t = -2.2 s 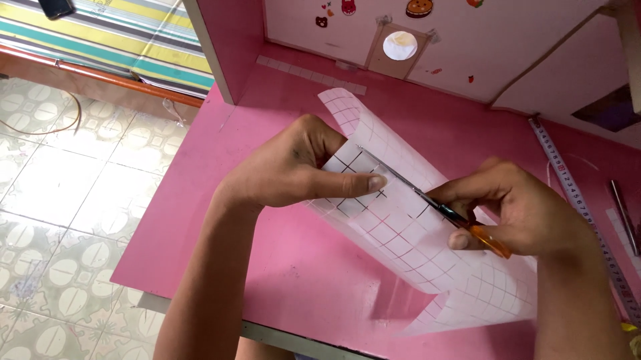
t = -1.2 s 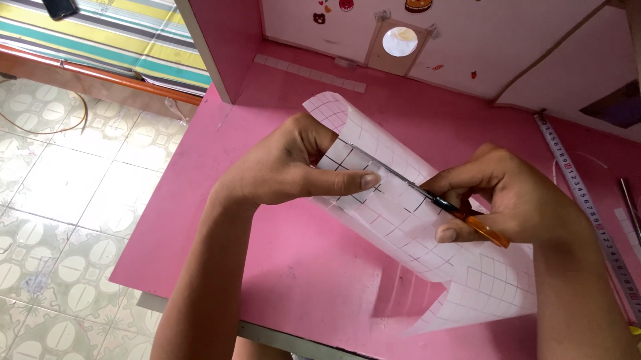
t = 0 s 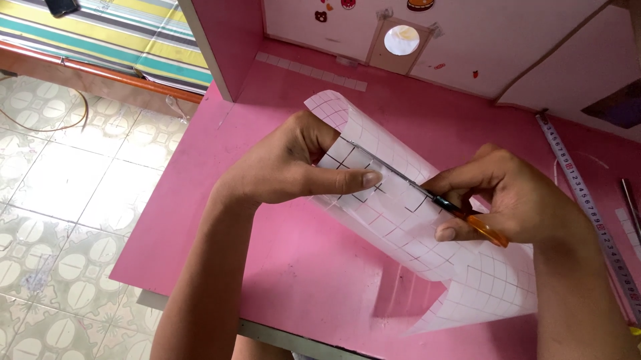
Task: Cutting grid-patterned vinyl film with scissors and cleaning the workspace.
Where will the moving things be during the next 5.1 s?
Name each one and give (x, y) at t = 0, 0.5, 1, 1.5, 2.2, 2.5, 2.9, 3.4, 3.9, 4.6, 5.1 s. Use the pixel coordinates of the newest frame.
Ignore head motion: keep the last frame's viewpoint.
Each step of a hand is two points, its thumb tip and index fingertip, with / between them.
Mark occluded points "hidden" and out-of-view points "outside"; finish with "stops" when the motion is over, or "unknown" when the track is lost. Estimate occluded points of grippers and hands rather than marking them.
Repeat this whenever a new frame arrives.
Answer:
left hand: (375, 184)/(314, 189) (377, 183)/(319, 187) (374, 172)/(326, 187) (373, 174)/(313, 180) (376, 175)/(317, 184) (375, 176)/(323, 190) (377, 176)/(328, 192) (376, 178)/(321, 189) (377, 177)/(315, 185) stops

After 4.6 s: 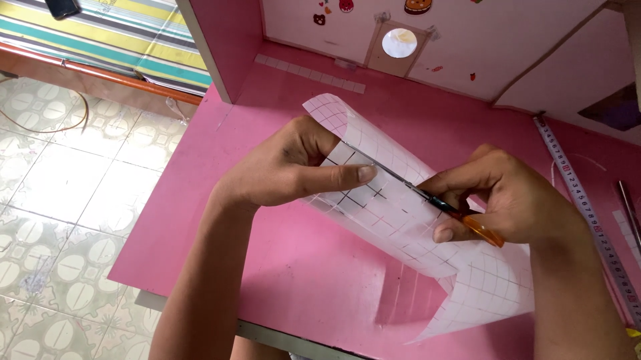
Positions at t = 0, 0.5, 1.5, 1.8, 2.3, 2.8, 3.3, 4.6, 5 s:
orange and black scissors: (428, 198) (427, 198) (425, 198) (425, 197) (425, 197) (425, 197) (424, 197) (442, 194) (443, 191)
grid-patterned vinyl film sheet: (415, 222) (415, 222) (414, 222) (415, 222) (415, 222) (415, 223) (415, 223) (432, 219) (433, 217)
left hand: (372, 179)/(308, 186) (372, 178)/(311, 187) (370, 179)/(323, 193) (370, 180)/(316, 191) (370, 179)/(319, 192) (371, 181)/(319, 195) (371, 179)/(320, 193) (393, 178)/(332, 189) (392, 171)/(342, 189)
right hand: (434, 242)/(408, 207) (436, 242)/(406, 206) (432, 243)/(407, 205) (433, 243)/(407, 205) (435, 242)/(408, 207) (434, 244)/(409, 206) (435, 243)/(409, 208) (452, 243)/(417, 201) (448, 249)/(422, 198)

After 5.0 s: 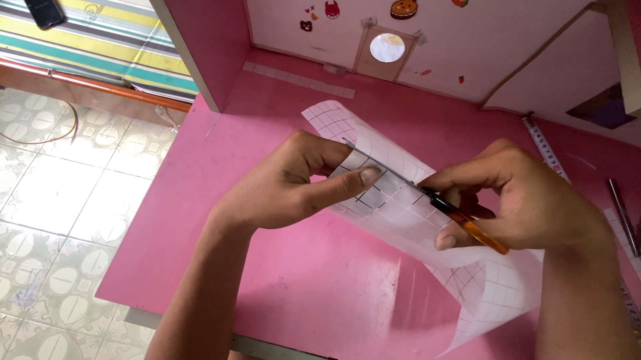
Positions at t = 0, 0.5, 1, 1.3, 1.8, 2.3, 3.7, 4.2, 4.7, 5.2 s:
orange and black scissors: (430, 195) (440, 198) (431, 202) (433, 204) (431, 205) (431, 208) (416, 206) stops
grid-patterned vinyl film sheet: (419, 223) (421, 222) (410, 217) (411, 220) (409, 223) (410, 227) (405, 228) stops
left hand: (376, 177)/(327, 197) (362, 165)/(348, 138) (372, 176)/(388, 146) (373, 185)/(388, 150) (356, 173)/(387, 144) (356, 178)/(384, 156) (367, 200)/(389, 164) stops
right hand: (435, 254)/(409, 202) (450, 244)/(427, 227) (446, 259)/(421, 222) (448, 263)/(414, 214) (441, 261)/(414, 211) (444, 263)/(416, 220) (436, 261)/(405, 226) (434, 260)/(406, 225) (430, 257)/(400, 220) (435, 257)/(405, 224)

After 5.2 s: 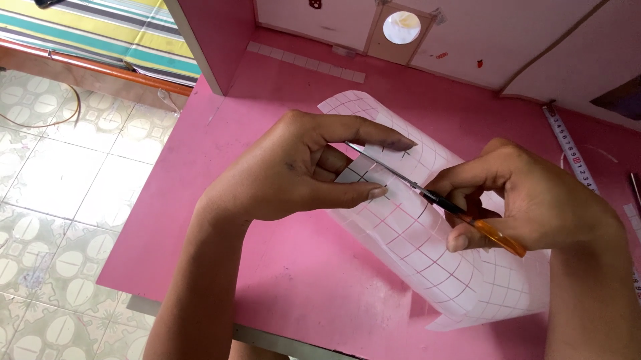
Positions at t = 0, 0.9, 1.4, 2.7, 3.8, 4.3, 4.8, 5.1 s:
left hand: (381, 194)/(408, 151) (381, 194)/(408, 149) (379, 195)/(408, 148) (380, 197)/(410, 149) (381, 190)/(409, 128) (379, 154)/(358, 71) (382, 166)/(373, 70) (382, 170)/(376, 72)
right hand: (453, 254)/(419, 218) (453, 252)/(419, 217) (453, 252)/(417, 213) (450, 251)/(418, 213) (451, 252)/(423, 216) (446, 240)/(419, 204) (458, 253)/(442, 231) (459, 254)/(436, 227)

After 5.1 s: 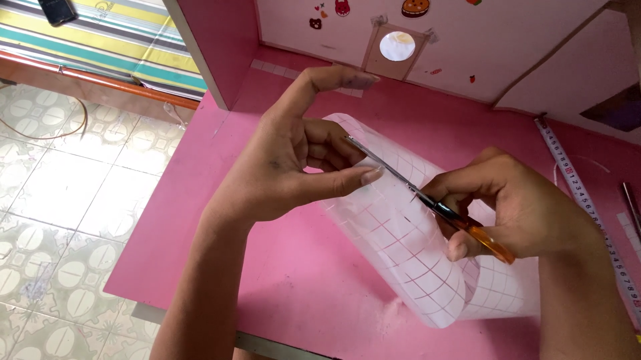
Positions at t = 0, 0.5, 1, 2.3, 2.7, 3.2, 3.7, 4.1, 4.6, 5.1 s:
orange and black scissors: (428, 200) (394, 238) outside outside outside outside outside outside outside outside
grid-patterned vinyl film sheet: (417, 229) (393, 219) (344, 305) outside outside outside outside outside outside outside
left hand: (376, 179)/(368, 89) (335, 210)/(315, 139) (228, 353)/(201, 342) outside outside outside outside outside outside outside
right hand: (448, 258)/(429, 233) (389, 294)/(379, 254) outside outside outside outside outside outside outside outside

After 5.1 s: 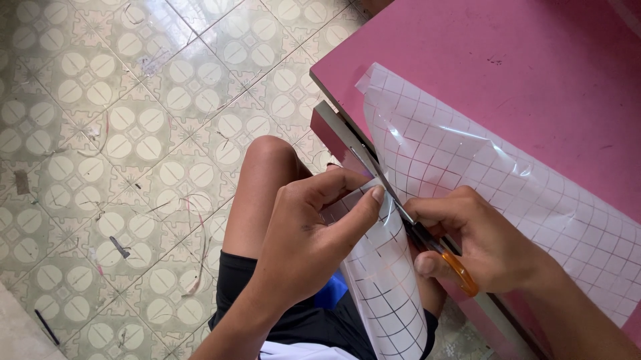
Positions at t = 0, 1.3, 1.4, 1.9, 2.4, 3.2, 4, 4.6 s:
right hand: (413, 264)/(435, 252) (408, 264)/(422, 254) (407, 263)/(423, 255) (405, 262)/(420, 255) (402, 262)/(417, 257) (402, 264)/(420, 256) (400, 261)/(416, 258) (401, 264)/(414, 254)

